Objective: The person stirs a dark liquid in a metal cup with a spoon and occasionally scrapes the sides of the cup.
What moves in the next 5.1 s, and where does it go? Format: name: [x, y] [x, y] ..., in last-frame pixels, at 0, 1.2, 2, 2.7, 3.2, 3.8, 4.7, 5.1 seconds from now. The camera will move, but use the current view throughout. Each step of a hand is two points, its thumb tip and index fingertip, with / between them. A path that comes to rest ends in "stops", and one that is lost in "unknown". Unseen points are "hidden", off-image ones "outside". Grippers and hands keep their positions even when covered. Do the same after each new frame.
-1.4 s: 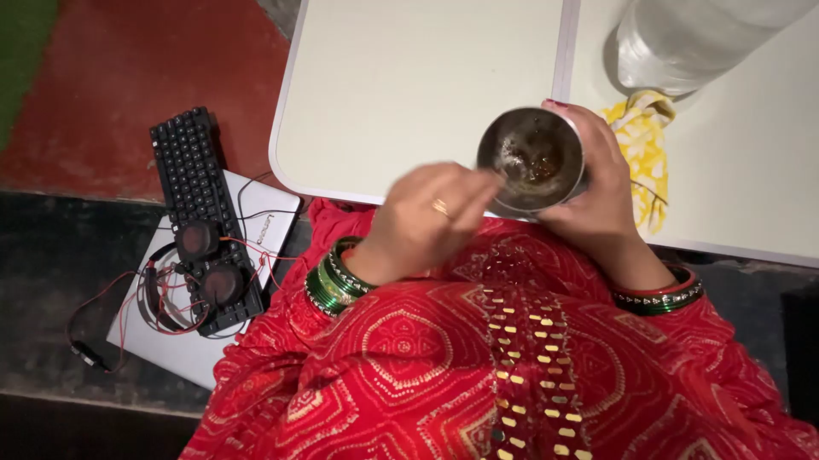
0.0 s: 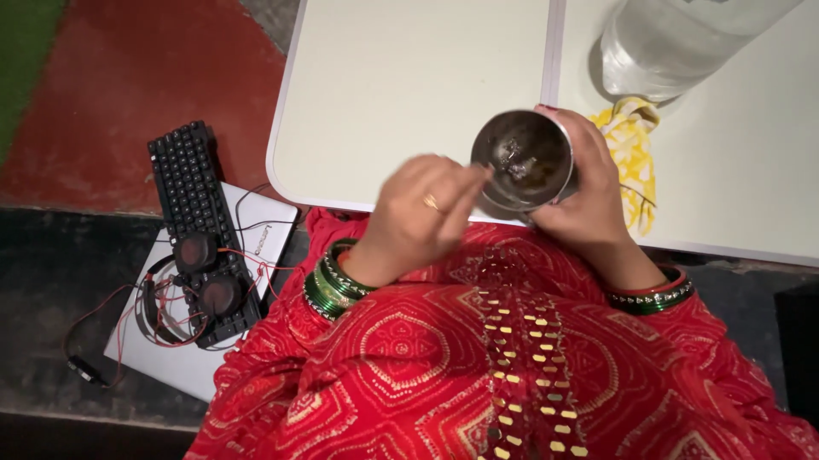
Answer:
metal spoon: [505, 164] [504, 167] [504, 165] [506, 160] [503, 169] [508, 182] [506, 177] [498, 163]
left hand: [479, 184]/[482, 170] [473, 184]/[476, 170] [471, 175]/[477, 163] [464, 173]/[465, 163] [462, 183]/[482, 165] [476, 200]/[490, 191] [477, 193]/[492, 181] [454, 169]/[462, 157]

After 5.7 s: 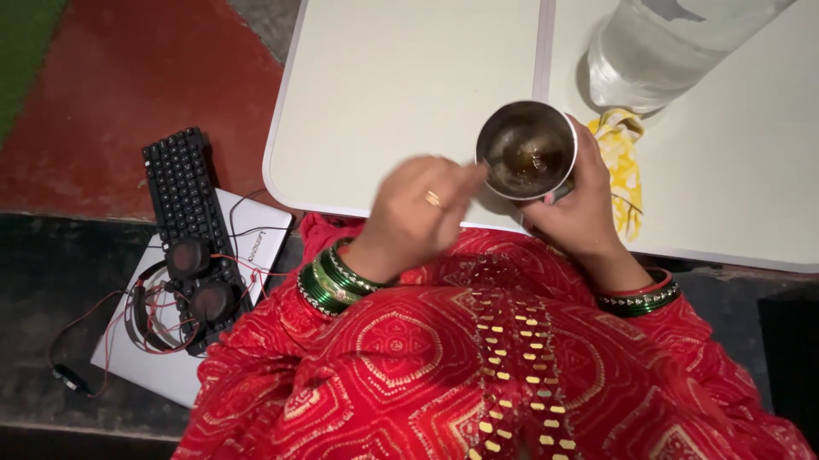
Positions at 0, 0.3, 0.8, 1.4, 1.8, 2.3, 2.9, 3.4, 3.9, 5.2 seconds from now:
metal cup: [527, 153] [520, 161] [523, 156] [523, 156] [515, 165] [513, 166] [525, 156] [517, 162] [520, 161] [523, 156]
metal spoon: [503, 161] [509, 176] [510, 174] [498, 153] [509, 176] [511, 179] [509, 156] [501, 171] [501, 166] [509, 162]
left hand: [469, 183]/[484, 163] [485, 198]/[493, 186] [488, 192]/[492, 180] [471, 175]/[476, 150] [486, 196]/[496, 185] [475, 203]/[498, 189] [470, 177]/[477, 155] [479, 193]/[481, 176] [474, 187]/[477, 166] [459, 159]/[460, 148]
right hand: [513, 189]/[553, 115] [509, 194]/[541, 120] stops

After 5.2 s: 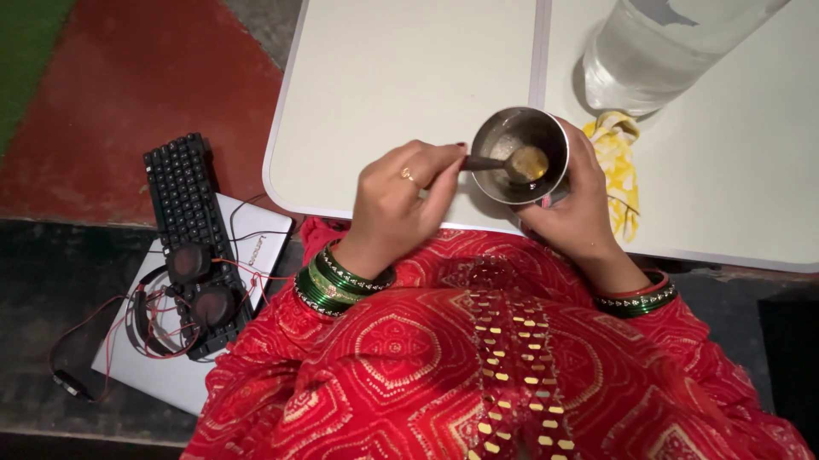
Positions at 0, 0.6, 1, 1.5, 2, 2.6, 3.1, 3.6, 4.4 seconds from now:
metal spoon: [507, 164] [499, 154] [509, 176] [500, 170] [498, 167] [502, 171] [505, 165] [507, 164] [498, 145]
left hand: [457, 161]/[458, 149] [471, 185]/[473, 164] [486, 199]/[488, 183] [470, 185]/[474, 166] [469, 183]/[471, 164] [476, 189]/[480, 171] [480, 190]/[483, 170] [481, 191]/[485, 165] [459, 163]/[456, 148]

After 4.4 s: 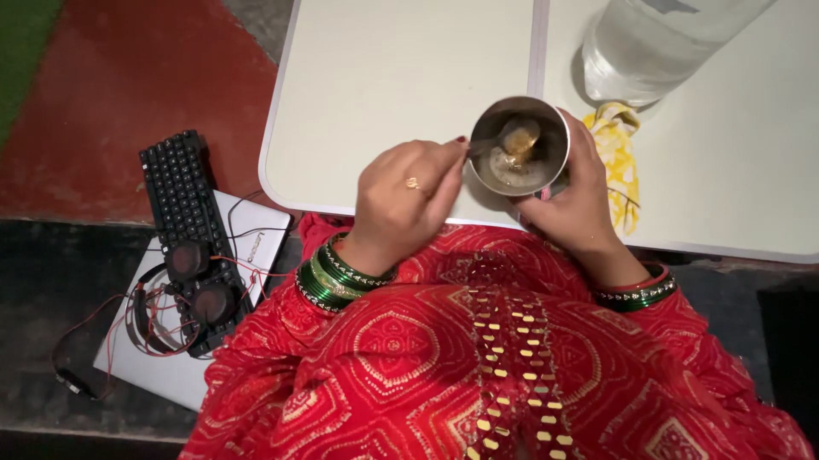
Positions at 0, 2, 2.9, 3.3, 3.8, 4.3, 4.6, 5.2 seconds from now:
metal cup: [520, 149] [527, 110] [531, 149] [527, 151] [533, 150] [523, 160] stops
metal spoon: [499, 142] hidden [496, 164] [496, 164] [496, 164] [487, 174] [505, 164] [489, 167]
left hand: [460, 160]/[457, 144] [491, 201]/[525, 121] [443, 136]/[448, 97] [563, 215]/[578, 121] [613, 276]/[633, 164] [500, 179]/[487, 132] [505, 188]/[502, 154] [493, 175]/[484, 124]

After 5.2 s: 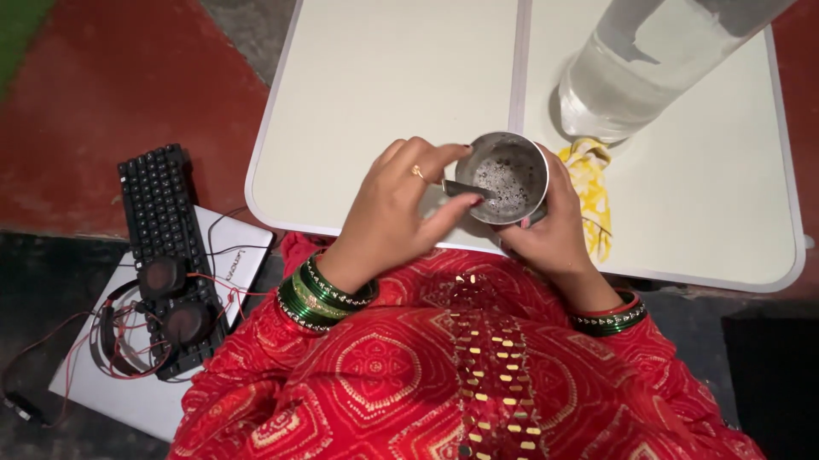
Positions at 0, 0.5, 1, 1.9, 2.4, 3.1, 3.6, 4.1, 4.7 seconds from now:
metal spoon: [468, 190] [473, 207] [473, 193] [482, 195] [479, 203] [486, 204] [478, 191] [474, 181] [481, 205]
left hand: [472, 201]/[464, 153] [473, 217]/[477, 198] [479, 212]/[474, 192] [473, 218]/[464, 201] [466, 222]/[458, 204] [471, 211]/[462, 199] [463, 211]/[462, 195] [455, 197]/[466, 182] [469, 226]/[471, 212]

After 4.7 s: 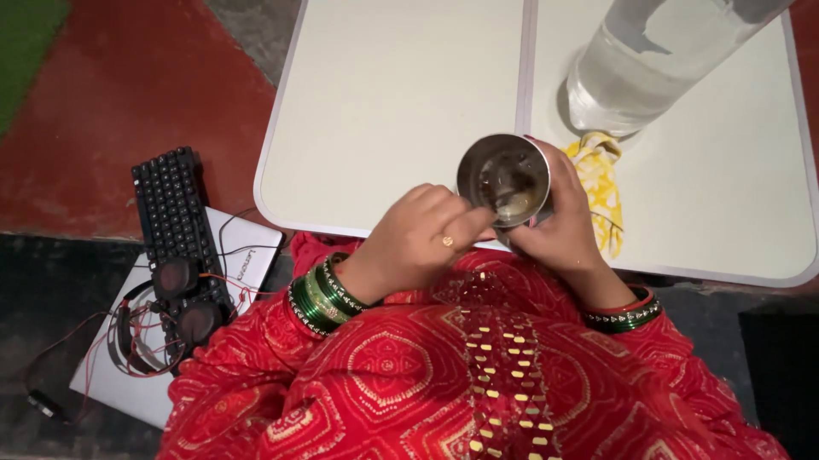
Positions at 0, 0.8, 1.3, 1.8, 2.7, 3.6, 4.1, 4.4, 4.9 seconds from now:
metal cup: [504, 181] [511, 176] [514, 175] stops
metal spoon: [493, 202] [493, 186] [494, 183] [496, 186] [501, 194] [494, 173] [495, 178] [499, 190] [506, 198]
left hand: [480, 223]/[482, 209] [489, 217]/[485, 200] [492, 212]/[488, 194] [487, 205]/[484, 192] [491, 212]/[491, 196] [491, 206]/[485, 191] [492, 205]/[486, 192] stops
right hand: [499, 214]/[525, 145] [503, 215]/[532, 141] [504, 210]/[537, 137] stops

